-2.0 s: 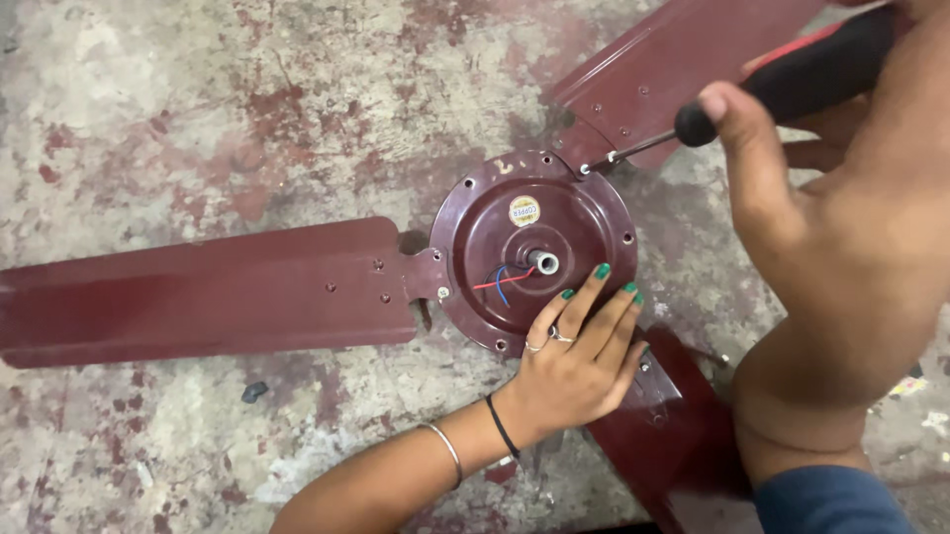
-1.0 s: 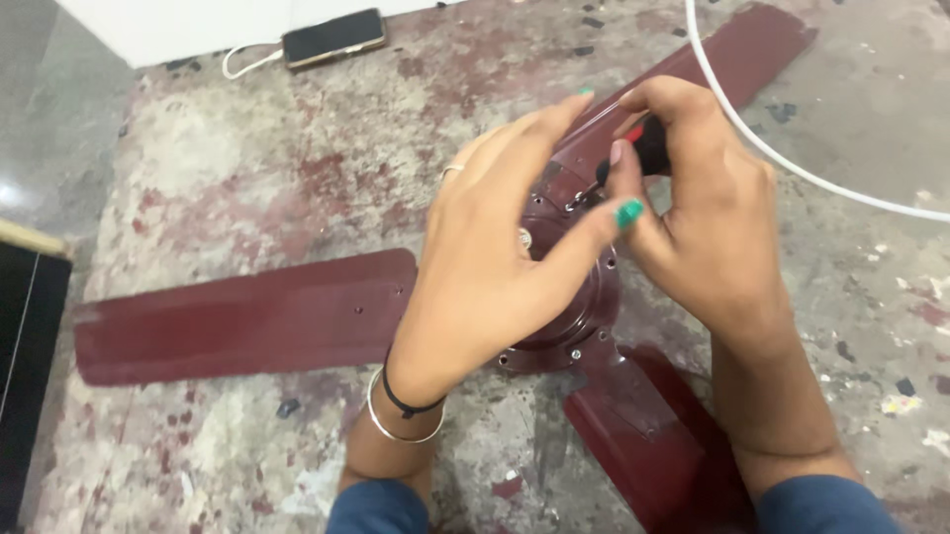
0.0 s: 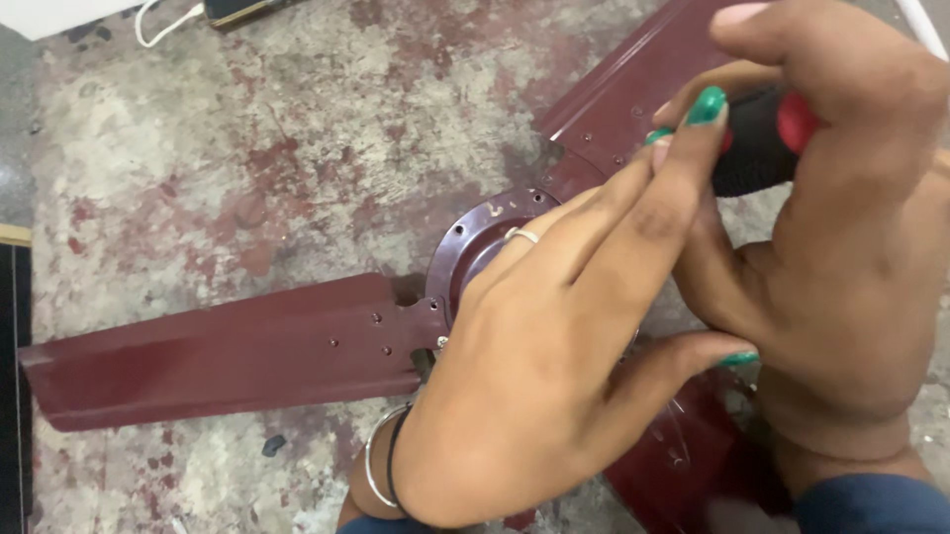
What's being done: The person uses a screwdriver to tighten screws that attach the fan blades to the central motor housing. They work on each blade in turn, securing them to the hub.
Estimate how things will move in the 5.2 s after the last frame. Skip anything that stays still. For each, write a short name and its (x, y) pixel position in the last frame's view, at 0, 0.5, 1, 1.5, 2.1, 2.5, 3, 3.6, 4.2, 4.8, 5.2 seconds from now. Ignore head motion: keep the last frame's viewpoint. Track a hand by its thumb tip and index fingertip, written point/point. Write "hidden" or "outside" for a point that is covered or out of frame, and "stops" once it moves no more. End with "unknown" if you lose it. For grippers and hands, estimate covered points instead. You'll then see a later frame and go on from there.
black and red screwdriver: (742, 145) (716, 159) (759, 138) (746, 134) (755, 119) (735, 127) (754, 120) (739, 121) (727, 104) (741, 93) (724, 110)
left hand: (713, 363)/(668, 155) (700, 350)/(656, 152) (700, 323)/(673, 141) (700, 315)/(674, 138) (706, 319)/(672, 122) (707, 322)/(654, 123) (711, 326)/(660, 124) (726, 332)/(678, 102) (637, 283)/(620, 82) (674, 260)/(655, 55) (646, 254)/(628, 80)
right hand: (702, 173)/(763, 90) (681, 165)/(730, 93) (691, 148)/(774, 66) (700, 133)/(789, 49) (697, 125)/(782, 43) (696, 128)/(775, 49) (696, 134)/(770, 55) (682, 143)/(759, 54) (677, 128)/(773, 22) (687, 134)/(770, 33) (677, 133)/(748, 51)

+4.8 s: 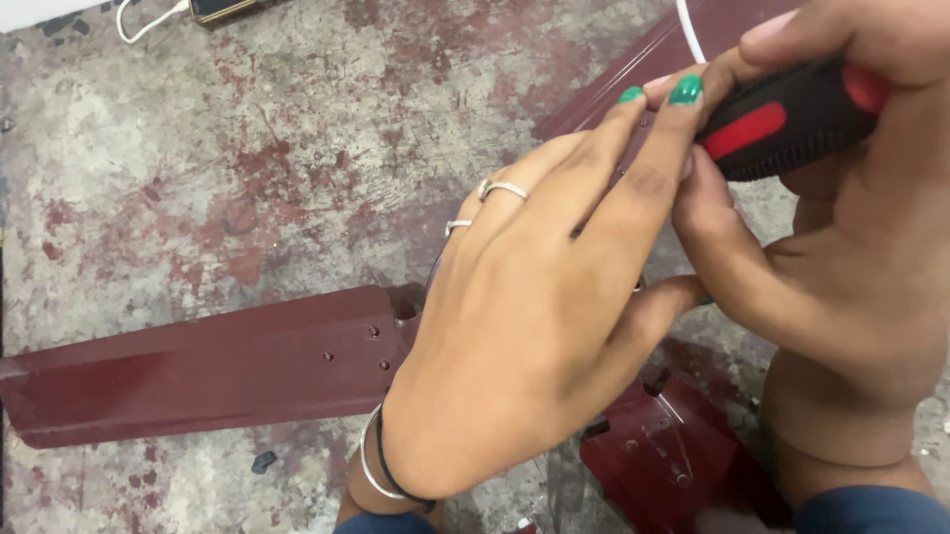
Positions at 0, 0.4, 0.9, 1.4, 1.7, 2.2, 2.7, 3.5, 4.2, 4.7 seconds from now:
black and red screwdriver: (750, 131) (732, 146) (741, 147) (743, 135) (718, 167) (765, 117) (715, 216) (825, 276) (797, 188) (786, 162)
left hand: (680, 297)/(668, 98) (653, 292)/(639, 121) (556, 356)/(563, 346) (553, 355)/(564, 345) (556, 342)/(568, 333) (548, 344)/(556, 337) (589, 322)/(574, 298) (689, 324)/(699, 161) (689, 312)/(695, 126) (686, 304)/(680, 125)
right hand: (693, 168)/(781, 73) (681, 166)/(759, 91) (681, 174)/(758, 109) (677, 190)/(759, 129) (654, 194)/(737, 134) (695, 163)/(783, 117) (660, 235)/(717, 216) (763, 354)/(833, 320) (772, 266)/(824, 166) (708, 226)/(720, 115)

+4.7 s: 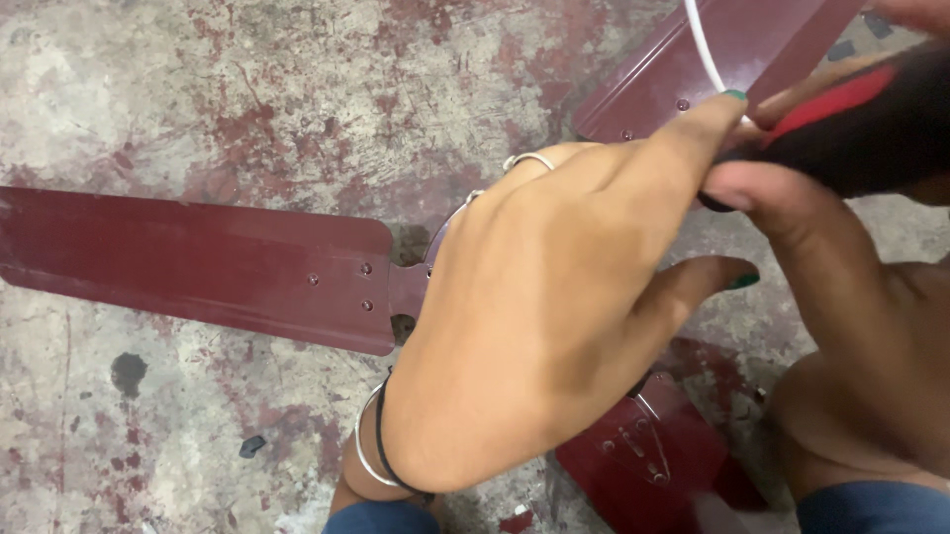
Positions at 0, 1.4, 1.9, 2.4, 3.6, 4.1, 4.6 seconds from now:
black and red screwdriver: (824, 133) (825, 160) (821, 181) (817, 206) (802, 206) (797, 200) (793, 176)
left hand: (717, 280)/(724, 84) (738, 273)/(714, 161) (707, 255)/(723, 151) (702, 232)/(727, 156) (681, 233)/(684, 194) (684, 224)/(697, 179) (706, 214)/(690, 169)
right hand: (733, 203)/(757, 81) (853, 196)/(887, 124) (722, 207)/(849, 98) (675, 149)/(789, 144) (733, 235)/(805, 142) (725, 215)/(761, 137) (760, 242)/(832, 136)

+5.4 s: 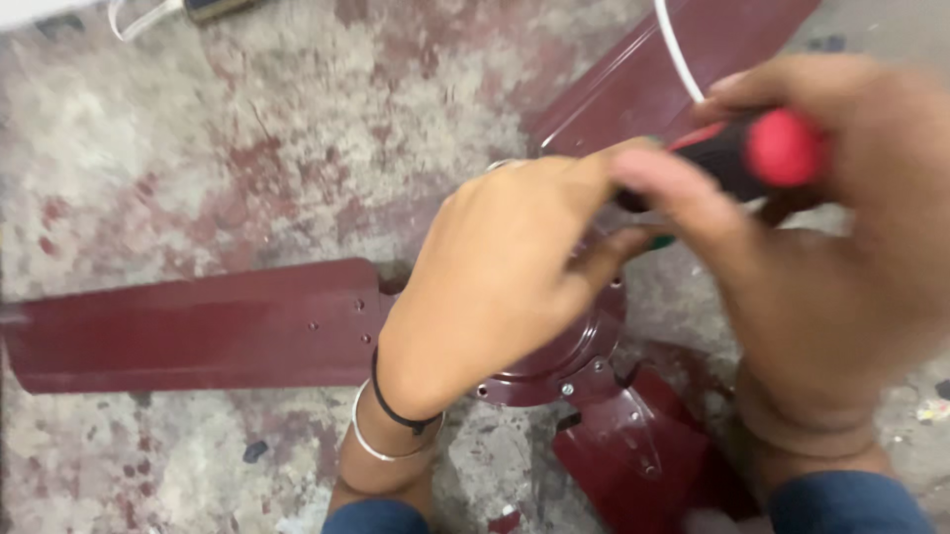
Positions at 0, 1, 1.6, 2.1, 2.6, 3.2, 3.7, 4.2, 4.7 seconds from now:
black and red screwdriver: (712, 163) (680, 221) (735, 117) (690, 194) (634, 239) (704, 199) (762, 130) (715, 149) (667, 185)
left hand: (637, 237)/(631, 151) (624, 384)/(603, 324) (620, 378)/(603, 319) (624, 373)/(605, 316) stops
right hand: (645, 184)/(733, 104) (694, 237)/(701, 117) (736, 128)/(771, 59) (713, 209)/(751, 71) (622, 257)/(664, 159) (730, 238)/(744, 140) (724, 150)/(732, 89) (710, 208)/(777, 132) (700, 170)/(738, 81)

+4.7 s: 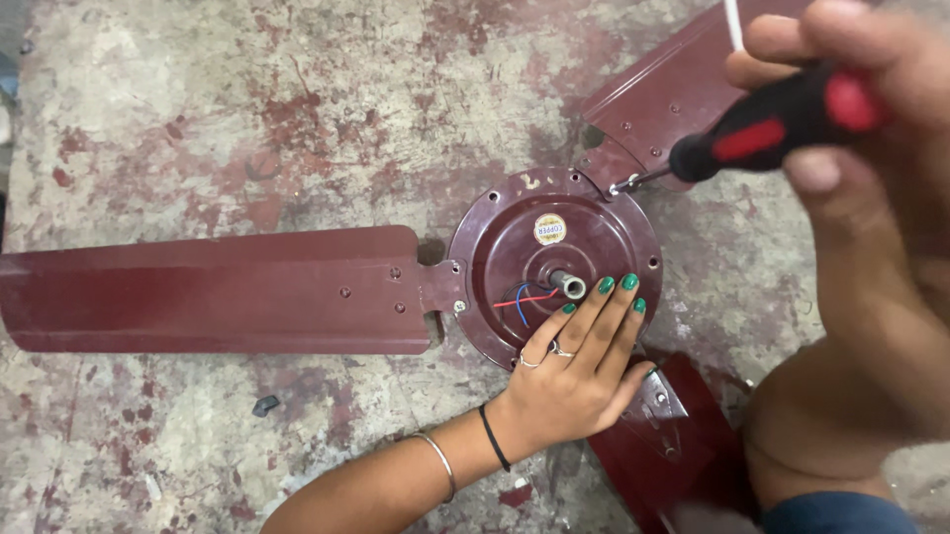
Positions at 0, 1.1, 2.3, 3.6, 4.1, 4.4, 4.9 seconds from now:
black and red screwdriver: (750, 135) (806, 127) (791, 130) (792, 133) (786, 150) (787, 154) (678, 196)
right hand: (786, 120)/(837, 32) (814, 183)/(829, 146) (776, 186)/(837, 117) (791, 126)/(809, 112) (819, 166)/(893, 84) (842, 188)/(893, 113) (616, 195)/(710, 121)

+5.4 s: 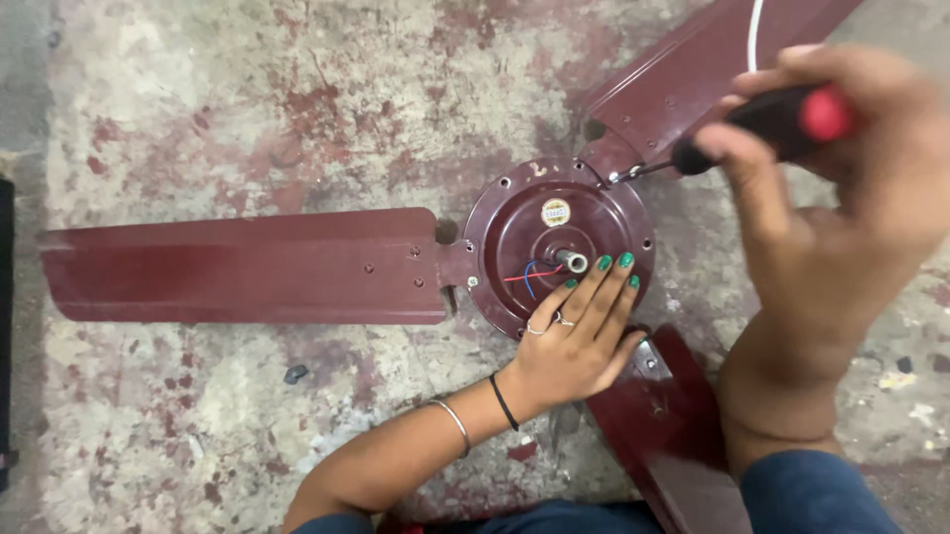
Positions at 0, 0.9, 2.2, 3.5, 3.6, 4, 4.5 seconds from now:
black and red screwdriver: (745, 133) (692, 208) (698, 200) (704, 245) (704, 243) (696, 246) (766, 181)
left hand: (638, 332)/(630, 281) (676, 280)/(671, 185) (677, 250)/(701, 136) (672, 289)/(680, 200) (670, 289)/(676, 201) (661, 286)/(682, 182) (639, 202)/(616, 138)
right hand: (727, 154)/(797, 98) (694, 265)/(697, 166) (657, 247)/(733, 165) (671, 292)/(713, 200) (669, 292)/(711, 199) (667, 284)/(704, 194) (784, 259)/(850, 153)

